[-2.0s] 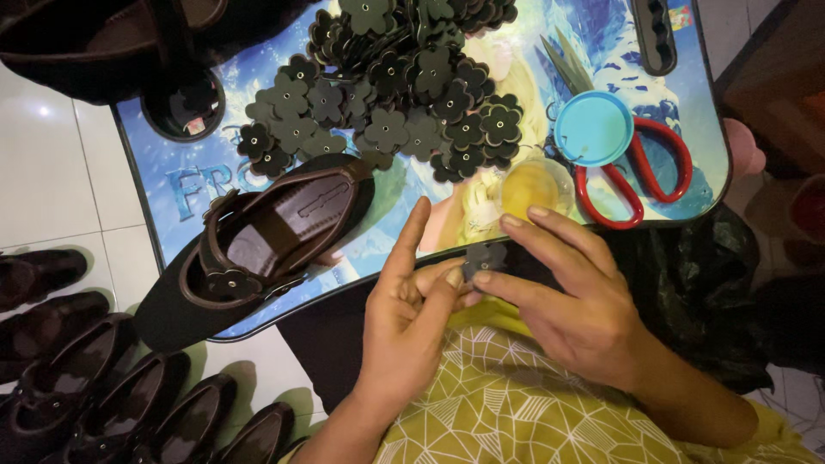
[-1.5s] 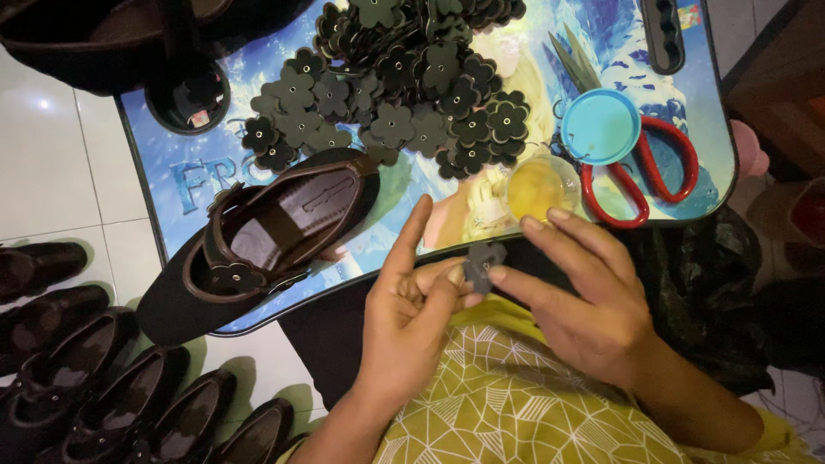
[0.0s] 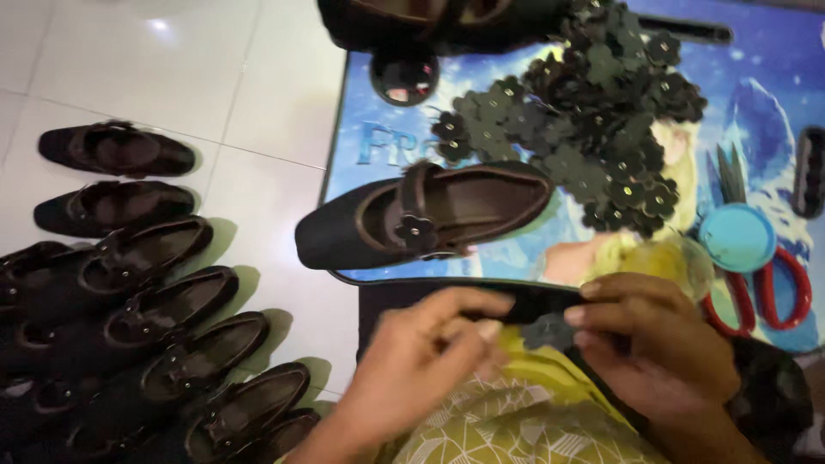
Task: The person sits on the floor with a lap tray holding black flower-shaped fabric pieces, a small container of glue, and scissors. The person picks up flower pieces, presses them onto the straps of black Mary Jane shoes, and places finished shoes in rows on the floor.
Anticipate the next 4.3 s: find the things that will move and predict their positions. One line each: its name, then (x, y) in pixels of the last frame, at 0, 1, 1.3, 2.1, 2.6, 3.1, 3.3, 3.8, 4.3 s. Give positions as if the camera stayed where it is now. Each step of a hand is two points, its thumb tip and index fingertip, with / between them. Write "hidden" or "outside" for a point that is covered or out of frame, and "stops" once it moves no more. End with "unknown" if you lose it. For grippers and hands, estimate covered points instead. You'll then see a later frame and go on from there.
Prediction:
black Mary Jane shoe: (425, 217) (425, 251) (426, 253) (428, 253) (430, 251) (430, 230) stops
black fabric flower: (548, 333) (465, 294) (466, 290) (463, 290) (459, 288) (445, 233) (439, 221) (450, 204) (440, 192)
left hand: (490, 335)/(499, 307) (417, 262)/(415, 219) (430, 271)/(416, 221) (454, 289)/(420, 219) (451, 285)/(418, 217) (440, 237)/(416, 188) (442, 223)/(420, 175) (443, 201)/(432, 168) (422, 192)/(405, 149)
right hand: (576, 322)/(582, 305) (493, 299)/(504, 215) (494, 296)/(519, 221) (484, 300)/(507, 224) (476, 302)/(500, 225) (549, 288)/(604, 214) (569, 292)/(631, 216) (436, 251)/(490, 159) (476, 214)/(552, 112)

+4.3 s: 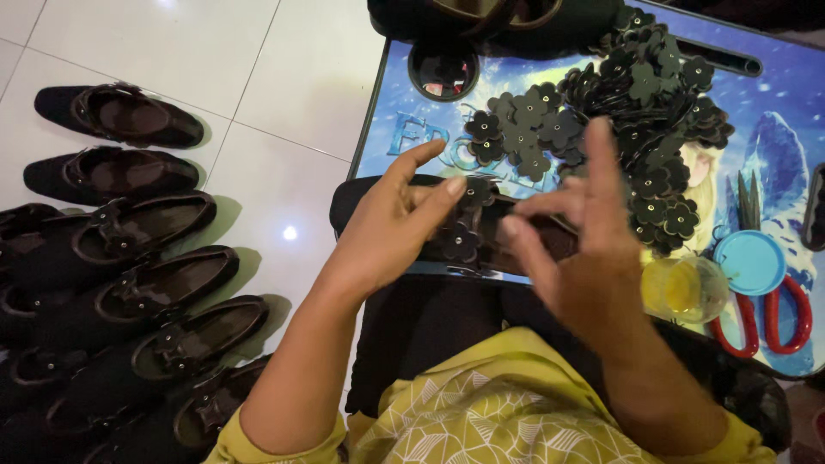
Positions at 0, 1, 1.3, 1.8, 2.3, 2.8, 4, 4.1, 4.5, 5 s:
black Mary Jane shoe: (462, 226) (462, 225) (466, 222) (466, 225) (485, 218) (220, 127) (148, 154) stops
black Mary Jane shoe: (496, 23) (496, 23) (496, 23) (496, 23) (496, 23) (496, 23) (496, 23) (496, 23) (494, 9) (390, 134)
black fabric flower: (472, 193) (465, 205) (469, 195) (468, 191) (474, 191) (185, 91) hidden hidden hidden hidden
left hand: (458, 192)/(439, 147) (446, 235)/(425, 160) (447, 239)/(433, 166) (448, 233)/(430, 176) (364, 187)/(343, 169) outside outside outside (450, 50)/(459, 27) (375, 196)/(371, 181)
right hand: (510, 219)/(606, 126) (481, 209)/(471, 141) (462, 314)/(462, 290) (490, 253)/(475, 228) (577, 222)/(661, 162) (491, 212)/(575, 150) (467, 248)/(493, 204) (465, 250)/(492, 202) (575, 299)/(574, 243) (689, 361)/(694, 322)

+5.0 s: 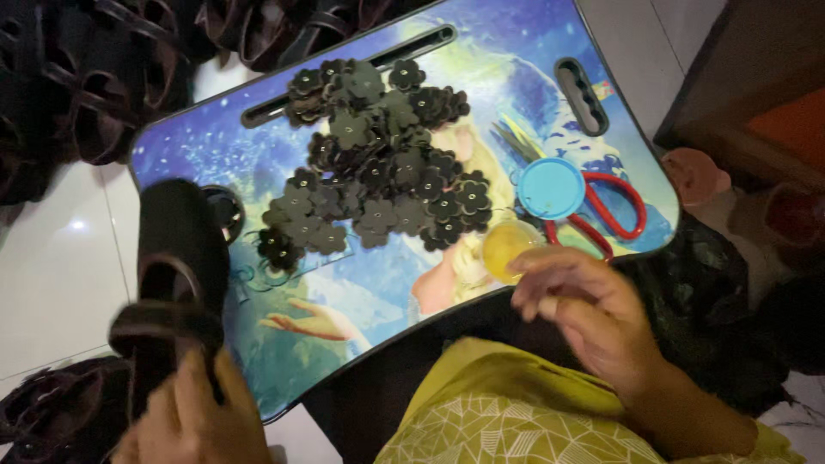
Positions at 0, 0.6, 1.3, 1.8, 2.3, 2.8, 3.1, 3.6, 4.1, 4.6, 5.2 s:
black Mary Jane shoe: (178, 309) (239, 332) stops
black fabric flower: hidden hidden hidden (424, 256) (456, 291) (497, 299) (504, 301) (506, 310) (500, 310) (499, 312) (487, 315)
left hand: (216, 355)/(198, 350) (397, 310)/(377, 298) (455, 216)/(445, 200) (409, 265)/(403, 247) (442, 304)/(421, 261) (482, 321)/(454, 259) (484, 321)/(452, 254) (484, 325)/(448, 256) (475, 329)/(436, 259) (474, 326)/(435, 258) (461, 328)/(423, 263)
right hand: (545, 304)/(529, 266) (506, 295)/(524, 232) (505, 301)/(521, 243) (501, 307)/(520, 256) (511, 317)/(541, 280) (546, 309)/(520, 298) (538, 319)/(514, 306) (537, 321)/(512, 307) (540, 316)/(515, 299) (543, 316)/(512, 295) (532, 338)/(504, 326)

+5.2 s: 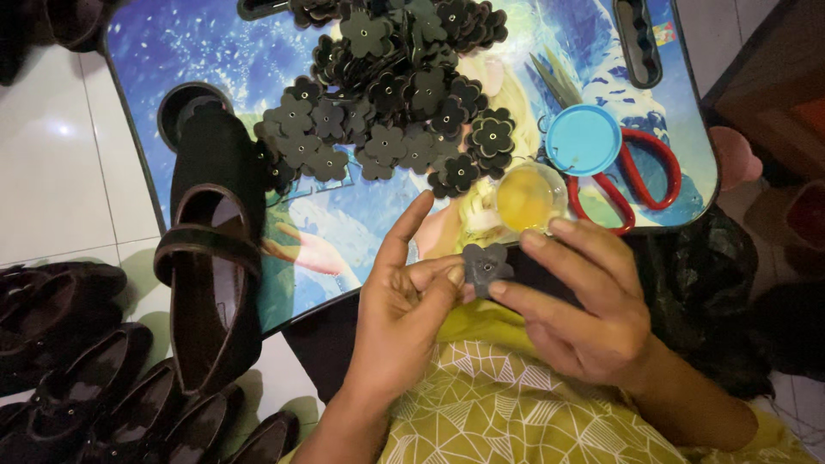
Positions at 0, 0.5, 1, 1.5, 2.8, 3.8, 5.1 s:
black Mary Jane shoe: (214, 249) (214, 249) (211, 234) (221, 268) (237, 262) (266, 262) (242, 237)
black fabric flower: (486, 268) (468, 287) (370, 237) (256, 335) (247, 326) (273, 304) hidden
left hand: (456, 277)/(425, 204) (435, 298)/(413, 213) (266, 240)/(238, 262) (241, 335)/(238, 295) (257, 329)/(263, 315) (261, 301)/(266, 305) (386, 153)/(389, 148)
right hand: (531, 297)/(505, 280) (495, 267)/(489, 252) (400, 234)/(384, 161) (277, 323)/(203, 248) (267, 317)/(195, 256) (402, 304)/(373, 227) (506, 244)/(519, 200)

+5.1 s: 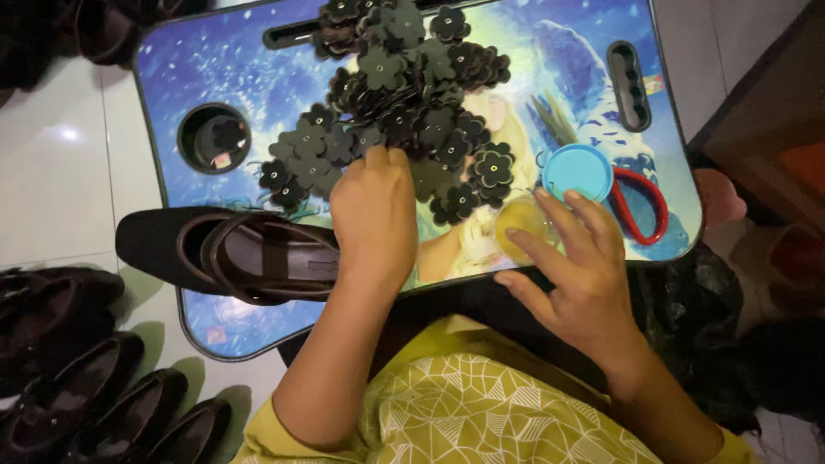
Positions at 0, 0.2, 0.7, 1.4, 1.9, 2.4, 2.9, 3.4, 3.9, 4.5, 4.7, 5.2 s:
black fabric flower: hidden hidden (427, 169) (470, 212) (515, 273) (508, 282) (504, 288) (506, 293) (473, 274) (478, 279) (483, 287) (482, 289)
left hand: (390, 181)/(393, 177) (386, 181)/(389, 175) (412, 186)/(408, 172) (441, 213)/(449, 208) (493, 283)/(491, 239) (476, 285)/(467, 229) (475, 289)/(462, 230) (480, 296)/(468, 242) (444, 276)/(428, 229) (450, 279)/(435, 232) (457, 287)/(444, 236) (453, 287)/(440, 232)
right hand: (503, 275)/(517, 233) (492, 273)/(510, 232) (515, 286)/(537, 257) (512, 279)/(542, 265) (561, 300)/(538, 275) (556, 301)/(532, 283) (542, 312)/(523, 288) (535, 318)/(512, 294) (515, 287)/(532, 253) (523, 317)/(529, 286) (521, 311)/(502, 280) (535, 307)/(504, 284)

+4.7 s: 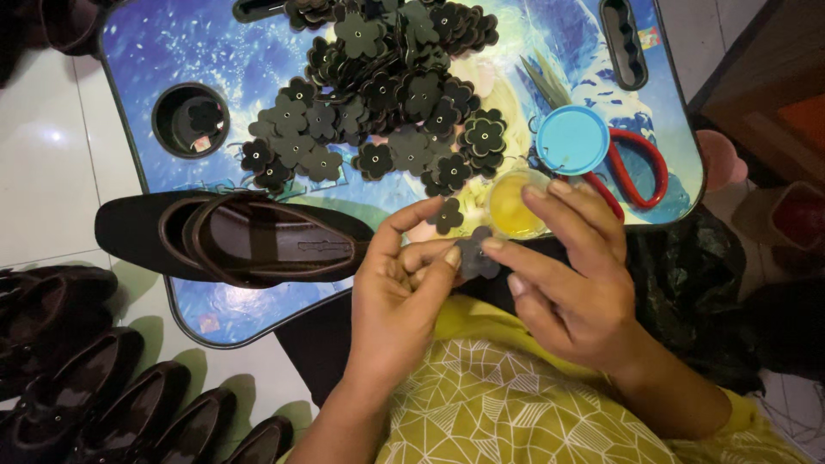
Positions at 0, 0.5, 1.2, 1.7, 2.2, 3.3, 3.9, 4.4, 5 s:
black Mary Jane shoe: (235, 238) (235, 238) (235, 238) (235, 238) (248, 305) (242, 309) (249, 310) (236, 264) (246, 263)
black fabric flower: hidden hidden hidden hidden hidden hidden (243, 261) (214, 217) (225, 221)
black fabric flower: (478, 254) (477, 256) (424, 287) (364, 259) (308, 307) (297, 305) (300, 315) (295, 280) (299, 281)
left hand: (452, 256)/(436, 205) (448, 256)/(431, 202) (398, 284)/(387, 228) (264, 285)/(211, 250) (303, 322)/(269, 305) (295, 318)/(272, 316) (305, 326)/(280, 334) (303, 286)/(276, 289) (312, 287)/(281, 288)
right hand: (517, 275)/(496, 244) (531, 271)/(499, 249) (449, 282)/(449, 274) (387, 256)/(386, 200) (333, 298)/(316, 260) (322, 291)/(293, 238) (333, 309)/(301, 254) (394, 282)/(382, 217) (453, 279)/(457, 220)

